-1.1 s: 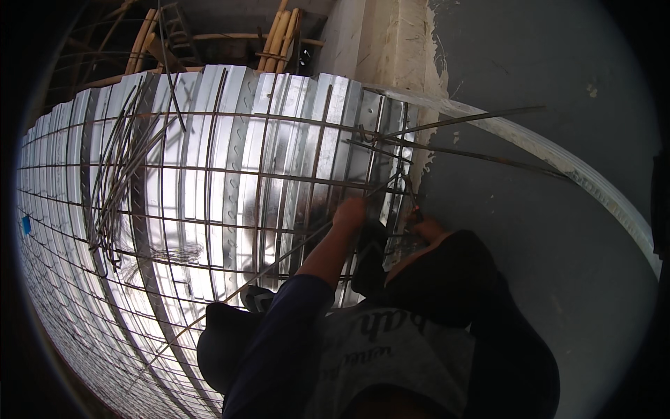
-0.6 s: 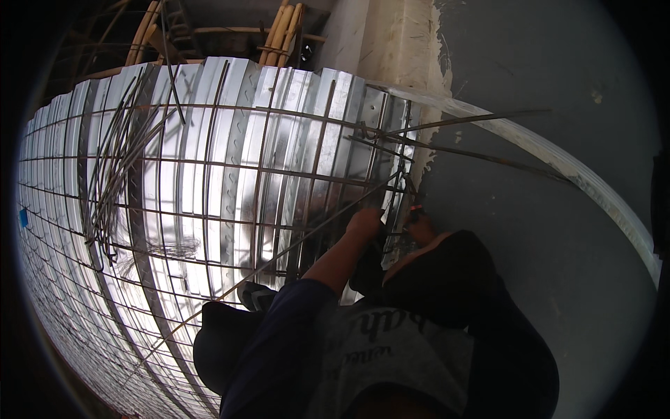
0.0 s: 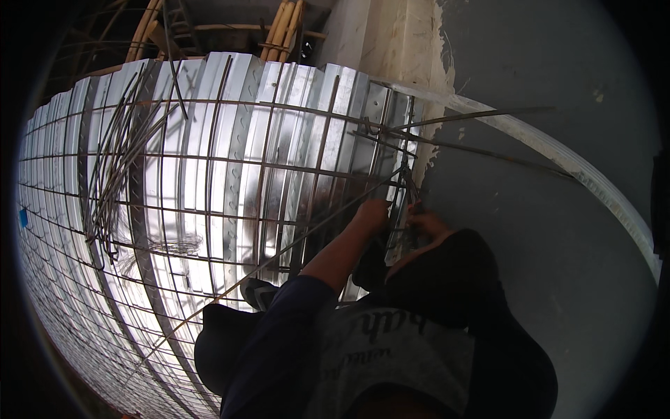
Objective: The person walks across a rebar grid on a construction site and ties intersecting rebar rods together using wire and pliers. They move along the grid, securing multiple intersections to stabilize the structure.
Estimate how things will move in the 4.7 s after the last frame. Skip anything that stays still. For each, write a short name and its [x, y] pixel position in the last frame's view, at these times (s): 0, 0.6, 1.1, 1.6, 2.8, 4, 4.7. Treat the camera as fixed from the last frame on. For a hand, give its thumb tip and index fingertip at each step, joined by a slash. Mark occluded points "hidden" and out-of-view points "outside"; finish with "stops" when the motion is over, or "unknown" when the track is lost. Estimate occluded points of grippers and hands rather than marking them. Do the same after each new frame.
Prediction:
long-handled cutting pliers: [406, 184] [408, 191] [407, 201] [430, 180] [424, 182] [429, 177] [420, 204]
left hand: [384, 217]/[389, 207] [385, 193]/[387, 189] [419, 151]/[419, 151] [404, 149]/[402, 147] [414, 173]/[412, 167] [429, 186]/[430, 177] [421, 206]/[428, 194]
right hand: [410, 217]/[407, 213] [413, 228]/[407, 216] [406, 227]/[409, 225] [429, 200]/[439, 186] [432, 194]/[436, 192] [443, 192]/[449, 175] [427, 214]/[424, 224]

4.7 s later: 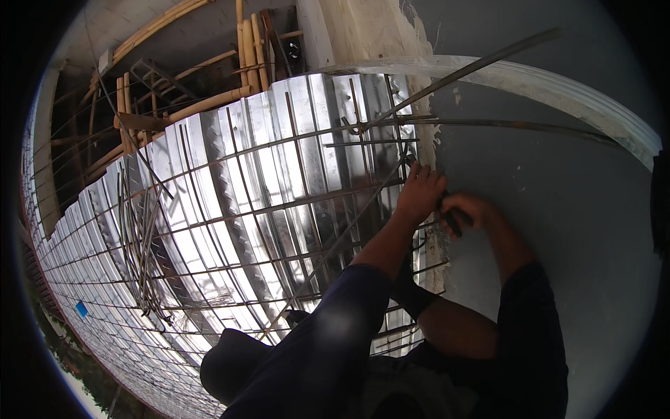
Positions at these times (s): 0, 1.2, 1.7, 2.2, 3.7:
long-handled cutting pliers: [433, 194] [434, 164] [434, 171] [439, 183] [423, 192]
left hand: [436, 194]/[440, 179] [445, 172]/[449, 154] [447, 183]/[447, 172] [439, 187]/[445, 167] [357, 245]/[353, 231]
right hand: [443, 206]/[443, 217] [464, 176]/[467, 172] [454, 189]/[460, 181] [448, 197]/[454, 210] [431, 223]/[425, 220]

